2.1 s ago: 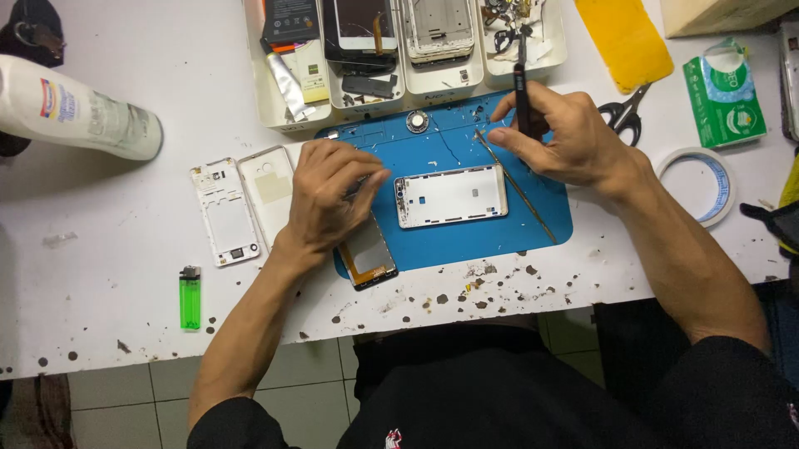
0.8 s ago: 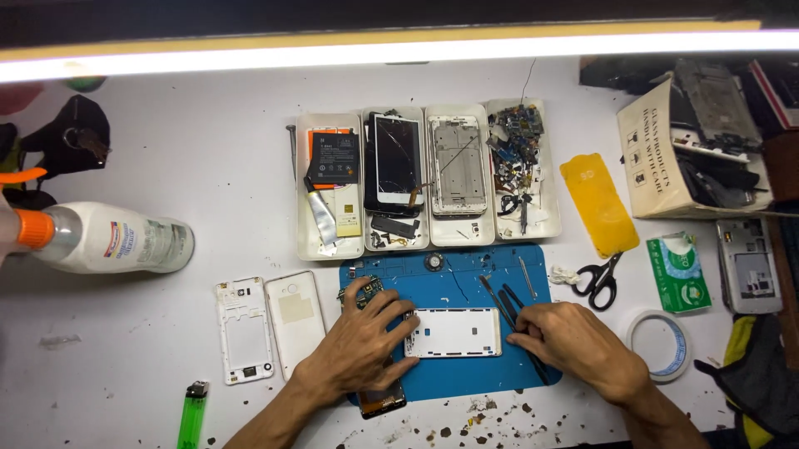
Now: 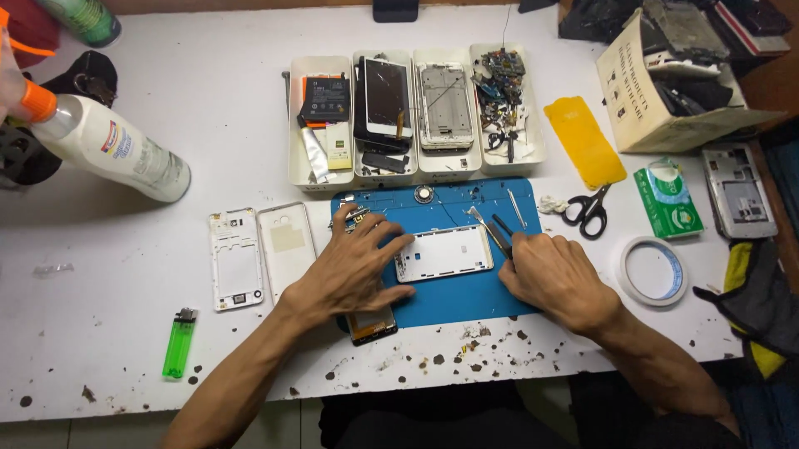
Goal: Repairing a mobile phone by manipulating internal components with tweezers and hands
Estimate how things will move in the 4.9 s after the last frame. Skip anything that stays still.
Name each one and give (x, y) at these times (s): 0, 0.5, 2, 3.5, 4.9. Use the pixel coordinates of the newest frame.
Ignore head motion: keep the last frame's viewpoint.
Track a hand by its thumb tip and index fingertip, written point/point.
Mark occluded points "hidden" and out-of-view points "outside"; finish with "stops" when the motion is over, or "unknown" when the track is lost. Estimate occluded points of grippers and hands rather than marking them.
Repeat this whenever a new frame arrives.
gold-handled scraper knife: (503, 251) (502, 249) (487, 240) (467, 279) (442, 307)
left hand: (417, 291)/(409, 243) (385, 253)/(392, 247) (413, 285)/(405, 237) (413, 284)/(401, 233) (410, 272)/(399, 236)
right hand: (509, 260)/(523, 265) (515, 261)/(527, 273) (459, 251)/(449, 252) (427, 265)/(417, 255) (412, 274)/(407, 265)

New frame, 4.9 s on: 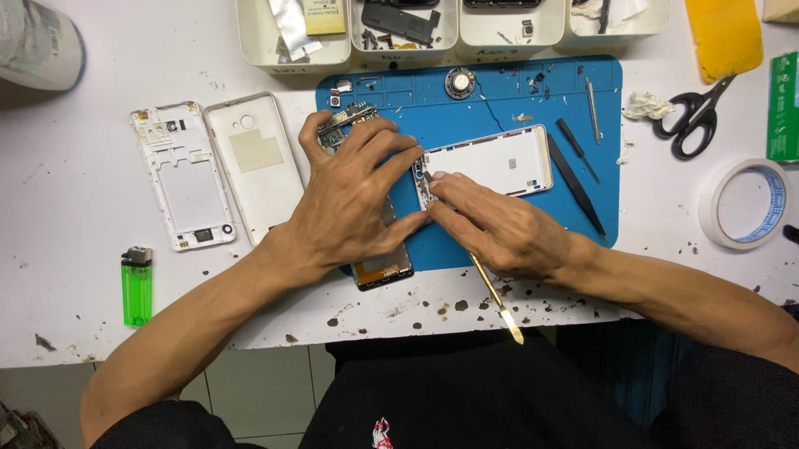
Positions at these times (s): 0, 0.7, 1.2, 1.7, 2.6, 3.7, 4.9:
gold-handled scraper knife: (474, 259) (482, 254) (465, 255) (476, 255) (472, 245) (478, 244) (482, 241)

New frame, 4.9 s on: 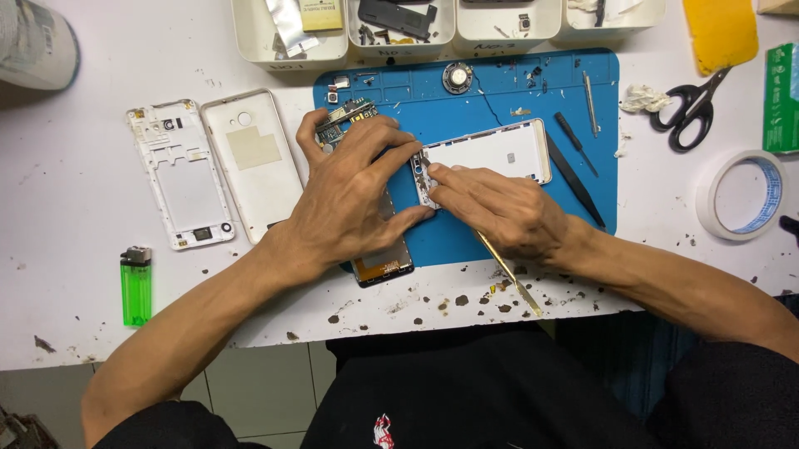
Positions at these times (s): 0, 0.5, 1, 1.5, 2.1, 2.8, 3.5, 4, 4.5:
gold-handled scraper knife: (481, 236) (507, 216) (498, 226) (475, 237) (472, 232) (478, 235) (478, 233) (478, 238) (493, 228)
left hand: (434, 206)/(420, 151) (435, 211)/(417, 147) (436, 211)/(420, 166) stops
right hand: (443, 201)/(432, 188) (457, 191)/(445, 179) (469, 186)/(439, 183) (439, 196)/(429, 188) (440, 190)/(428, 180) (442, 199)/(431, 189) (440, 189)/(429, 184) (443, 197)/(431, 191) (466, 189)/(440, 184)

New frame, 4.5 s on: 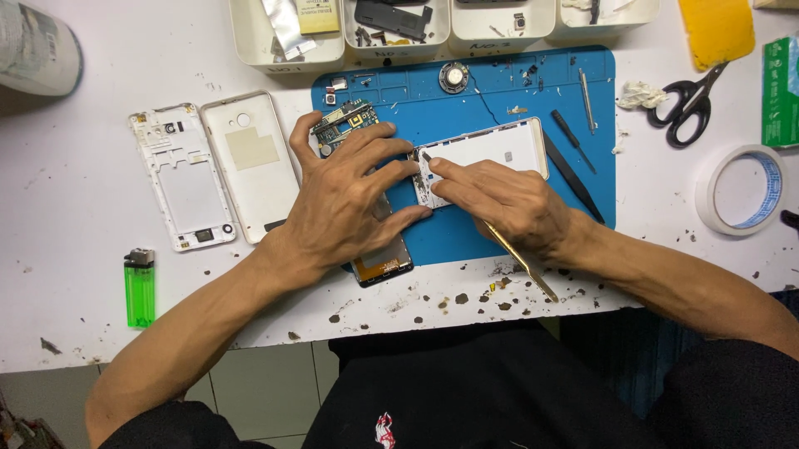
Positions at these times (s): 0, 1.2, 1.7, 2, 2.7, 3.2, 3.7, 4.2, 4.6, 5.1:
gold-handled scraper knife: (489, 226) (617, 141) (560, 94) (494, 79) (456, 77) (451, 77) (450, 78) (447, 83) (447, 87) (447, 91)
left hand: (435, 210)/(416, 172) (463, 181)/(448, 184) (390, 162)/(363, 193) (396, 162)/(410, 133) (428, 207)/(416, 155) stops
right hand: (462, 188)/(436, 183) (535, 166)/(511, 157) (522, 112)/(507, 121) (471, 91)/(468, 104) (430, 100)/(436, 115) (428, 95)/(431, 106) (425, 97)/(431, 106) (424, 105)/(428, 117) (424, 112)/(430, 122) (424, 117)/(430, 125)

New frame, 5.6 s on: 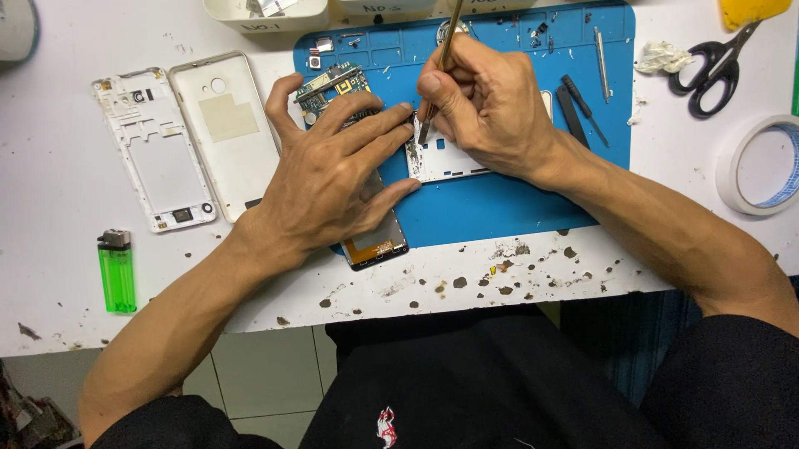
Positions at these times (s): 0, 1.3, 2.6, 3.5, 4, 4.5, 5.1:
gold-handled scraper knife: (447, 47) (443, 57) (449, 56) (446, 56) (437, 65) (437, 66) (443, 64)
right hand: (421, 79)/(425, 89) (416, 102)/(421, 108) (422, 88)/(426, 98) (418, 91)/(423, 100) (414, 116)/(417, 119) (413, 112)/(418, 119) (422, 92)/(424, 107)

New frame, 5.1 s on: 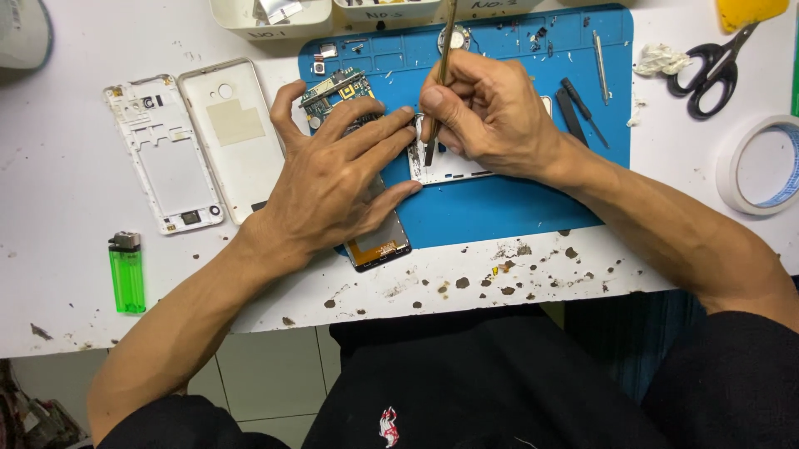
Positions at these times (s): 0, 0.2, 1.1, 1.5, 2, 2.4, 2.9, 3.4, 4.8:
gold-handled scraper knife: (443, 69) (464, 46) (600, 38) (614, 148) (754, 75) (518, 206) (487, 247) (480, 245) (473, 244)
left hand: (422, 182)/(412, 130) (418, 185)/(413, 133) (386, 146)/(366, 167) (435, 111)/(402, 116) (478, 56)/(435, 75) (414, 185)/(417, 140) (420, 183)/(409, 143) stops
right hand: (423, 96)/(424, 111) (447, 54)/(445, 75) (563, 52)/(533, 57) (508, 143)/(497, 125) (704, 56)/(661, 42) (469, 193)/(449, 166) (445, 218)/(431, 199) (437, 209)/(429, 192) (434, 207)/(427, 192)

